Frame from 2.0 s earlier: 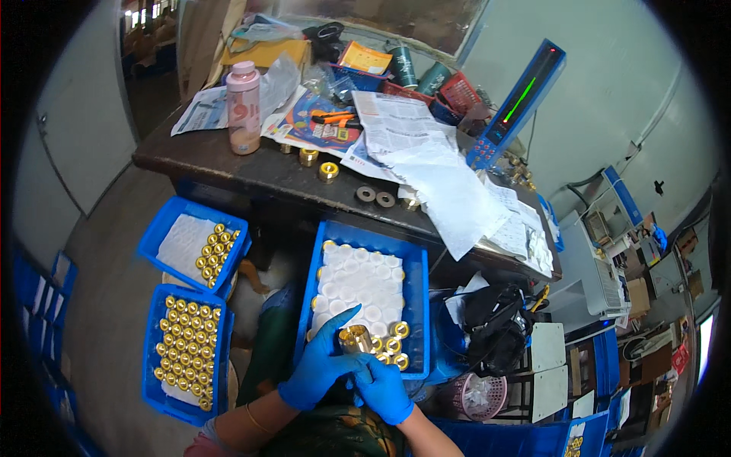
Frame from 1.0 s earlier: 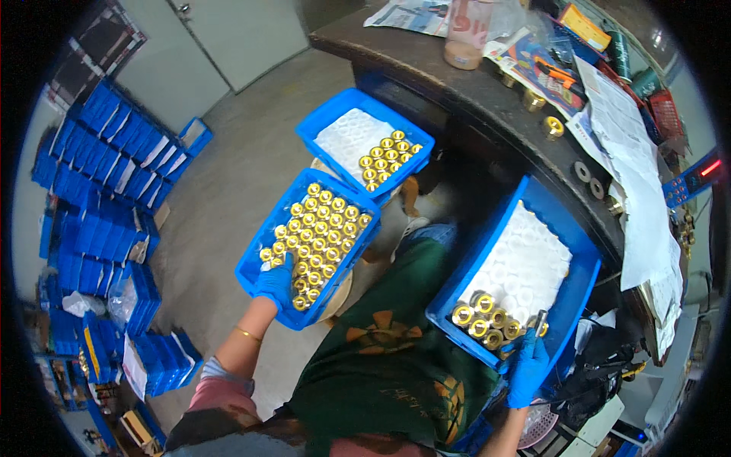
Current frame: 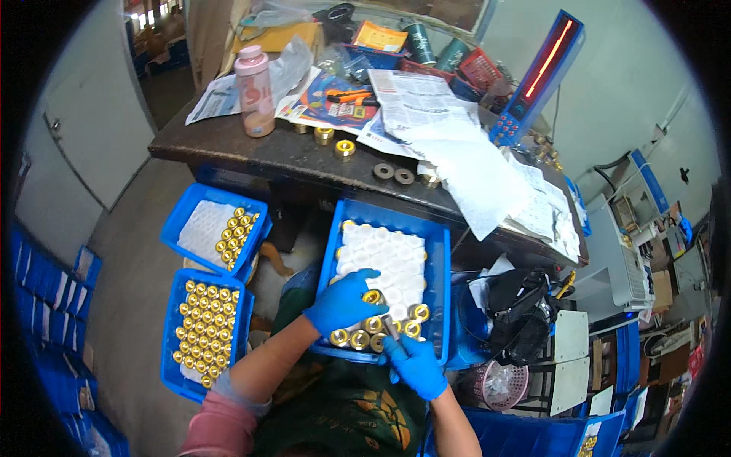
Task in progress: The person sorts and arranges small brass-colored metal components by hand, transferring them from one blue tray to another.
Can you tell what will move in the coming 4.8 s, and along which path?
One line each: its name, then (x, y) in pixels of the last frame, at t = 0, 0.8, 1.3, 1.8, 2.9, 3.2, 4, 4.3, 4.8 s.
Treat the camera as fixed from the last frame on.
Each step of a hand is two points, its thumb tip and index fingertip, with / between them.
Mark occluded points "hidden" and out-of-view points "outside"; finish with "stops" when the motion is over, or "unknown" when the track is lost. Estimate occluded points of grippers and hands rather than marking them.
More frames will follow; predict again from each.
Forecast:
steel gauge probe: (391, 328) (399, 328) (390, 335) (413, 311) (408, 310) (407, 313) hidden hidden (379, 331)
brass bushing: (372, 298) (392, 315) (380, 322) (237, 311) hidden hidden hidden hidden hidden
left hand: (377, 308)/(376, 289) (391, 332)/(388, 302) (390, 343)/(384, 298) (246, 322)/(237, 295) (353, 324)/(362, 313) (375, 325)/(372, 314) (386, 325)/(384, 310) (387, 325)/(392, 302) (377, 334)/(372, 297)
right hand: (383, 343)/(381, 353) (381, 342)/(391, 345) (371, 350)/(376, 348) (403, 332)/(406, 327) (402, 325)/(398, 336) (397, 327)/(396, 341) (371, 344)/(382, 342) (365, 348)/(375, 339) (367, 346)/(373, 349)

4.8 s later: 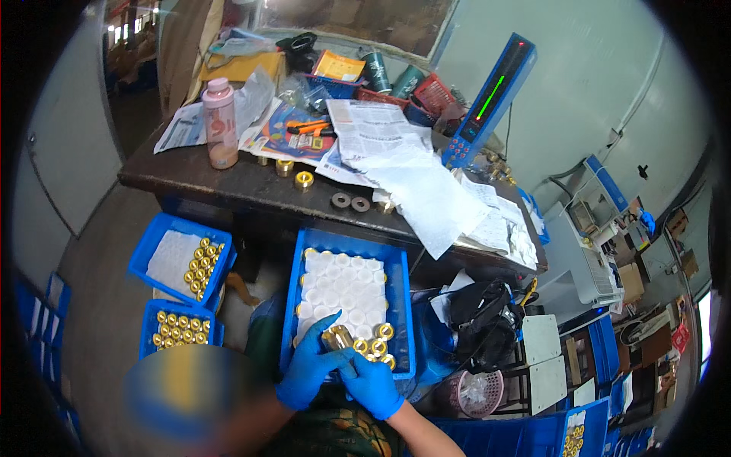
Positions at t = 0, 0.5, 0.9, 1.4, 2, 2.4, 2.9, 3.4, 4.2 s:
steel gauge probe: (346, 350) (387, 321) (391, 323) (366, 334) (357, 329) (371, 331) (389, 326) stops
white paper sheet: (429, 203) (429, 203) (429, 203) (429, 203) (433, 205) (245, 243) (172, 331) (184, 364) (182, 359)
brass bushing: (337, 338) (173, 364) hidden hidden hidden hidden hidden hidden hidden
left hand: (344, 352)/(337, 318) (175, 360)/(173, 348) (155, 382)/(157, 384) (247, 316)/(250, 288) (410, 229)/(413, 220) (199, 289)/(205, 283) (160, 356)/(154, 348) (161, 378)/(162, 368) (206, 362)/(180, 340)
right hand: (336, 364)/(342, 367) (385, 334)/(382, 344) (387, 336)/(383, 346) (359, 349)/(361, 353) (354, 350)/(353, 345) (364, 345)/(366, 354) (382, 339)/(377, 342) stops

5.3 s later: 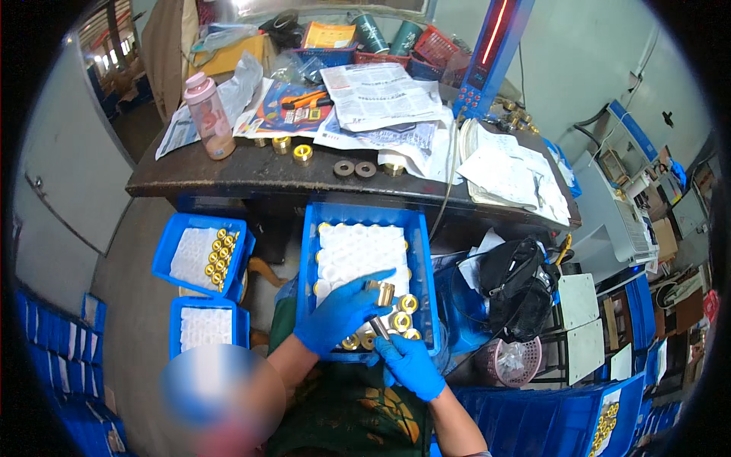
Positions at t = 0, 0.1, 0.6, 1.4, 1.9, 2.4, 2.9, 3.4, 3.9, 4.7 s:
steel gauge probe: (379, 329) (383, 319) (382, 321) (349, 336) (384, 326) (389, 330) (386, 346) (379, 342) (385, 327) hidden
brass bushing: (379, 292) (375, 298) (371, 307) (319, 316) (213, 324) (223, 317) stops
brass bushing: (408, 304) (408, 304) (408, 304) (408, 304) (408, 304) (408, 304) (408, 304) (409, 305) (390, 294) (357, 323)
left hand: (375, 309)/(388, 289) (373, 310)/(385, 288) (364, 322)/(362, 304) (333, 328)/(320, 297) (221, 324)/(210, 309) (230, 309)/(221, 292) (394, 305)/(397, 300) (403, 304)/(405, 303) (390, 298)/(396, 280) (380, 332)/(379, 300)
right hand: (375, 342)/(373, 357) (374, 337)/(369, 353) (370, 338)/(376, 338) (346, 350)/(353, 346) (379, 339)/(381, 351) (383, 343)/(382, 354) (381, 360)/(375, 361) (375, 359)/(370, 359) (383, 343)/(380, 353) (367, 346)/(372, 340)

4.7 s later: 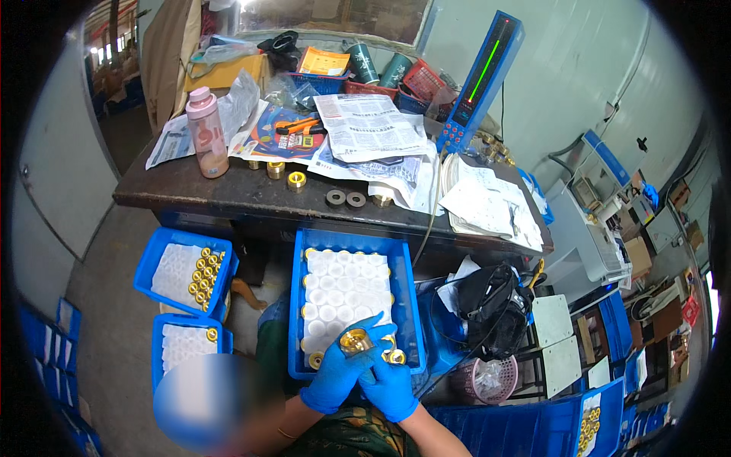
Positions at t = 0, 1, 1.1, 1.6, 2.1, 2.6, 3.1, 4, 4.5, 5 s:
steel gauge probe: hidden (375, 348) (373, 349) (373, 353) (368, 372) (373, 362) (368, 358) (359, 351) (373, 345) (375, 349)
brass bushing: (355, 342) (197, 336) (194, 341) (198, 334) stops
brass bushing: (386, 343) (386, 343) (386, 343) (386, 343) (387, 346) (378, 326) (360, 339) (348, 341) (207, 330) (188, 333)
left hand: (376, 350)/(373, 321) (210, 340)/(197, 323) (200, 342)/(188, 326) (204, 328)/(195, 307) (389, 352)/(399, 333) (378, 334)/(380, 313) (374, 348)/(374, 324) (360, 357)/(352, 320) (218, 329)/(209, 320) (194, 330)/(183, 328)
right hand: (361, 364)/(365, 359) (371, 362)/(373, 370) (368, 362)/(369, 371) (368, 367)/(367, 376) (364, 388)/(362, 386) (370, 378)/(365, 379) (361, 363)/(369, 367) (351, 365)/(354, 367) (368, 360)/(368, 369) (369, 363)/(369, 371)

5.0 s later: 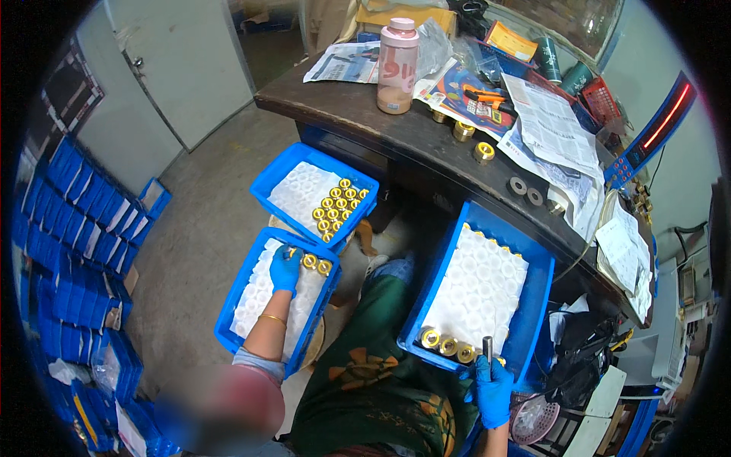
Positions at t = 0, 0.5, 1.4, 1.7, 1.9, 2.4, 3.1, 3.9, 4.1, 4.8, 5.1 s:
brass bushing: (431, 338) (431, 338) (491, 328) (481, 337) (491, 335) (485, 337) (293, 257) (282, 249) stops
brass bushing: (448, 346) (448, 346) (448, 346) (448, 346) (448, 346) (448, 346) (448, 346) (448, 346) (448, 346) (481, 325) (494, 332)
left hand: (300, 253)/(287, 247) (443, 317)/(462, 295) (492, 339)/(506, 320) (493, 352)/(498, 322) (487, 348)/(489, 321) (490, 357)/(495, 310) (304, 260)/(296, 251) (282, 246)/(276, 239) (355, 247)/(355, 233) (469, 332)/(489, 318) (491, 345)/(505, 323)

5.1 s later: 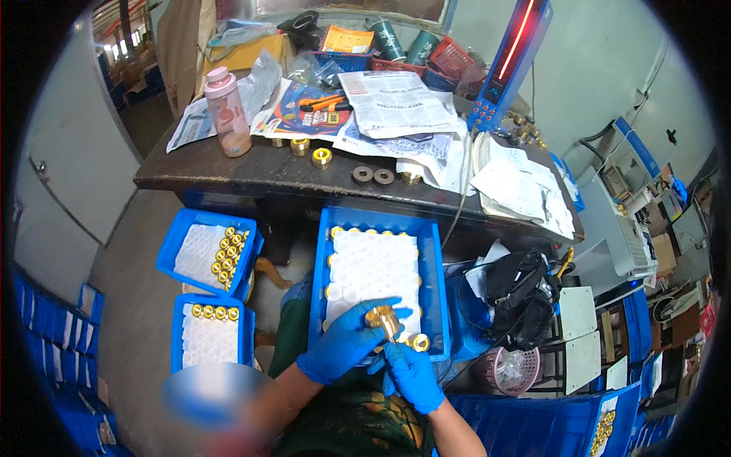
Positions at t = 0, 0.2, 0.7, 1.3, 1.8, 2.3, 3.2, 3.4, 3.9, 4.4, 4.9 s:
steel gauge probe: (391, 332) (386, 340) (391, 333) (365, 338) (388, 334) (393, 338) (380, 352) (392, 339) (393, 335) (384, 339) (395, 331)
brass bushing: (382, 319) (376, 330) (376, 326) (312, 302) (190, 313) (192, 305) (188, 308) (188, 308) (188, 308) (188, 308) hidden
brass bushing: (379, 345) (379, 345) (379, 345) (379, 345) (379, 345) (379, 345) (383, 309) (384, 320) (385, 323) (374, 327) (249, 298)
left hand: (386, 331)/(395, 306) (394, 339)/(393, 312) (394, 338)/(392, 302) (324, 316)/(311, 288) (195, 319)/(181, 298) (194, 303)/(185, 292) (382, 326)/(388, 298) (390, 335)/(394, 306) (382, 338)/(381, 316) (384, 345)/(377, 299) (262, 309)/(245, 283)
right hand: (387, 348)/(375, 365) (381, 350)/(387, 350) (377, 352)/(383, 352) (366, 353)/(374, 350) (383, 347)/(383, 353) (388, 348)/(387, 361) (378, 369)/(381, 372) (383, 350)/(375, 354) (377, 350)/(384, 350) (372, 352)/(380, 356) (388, 346)/(390, 358)

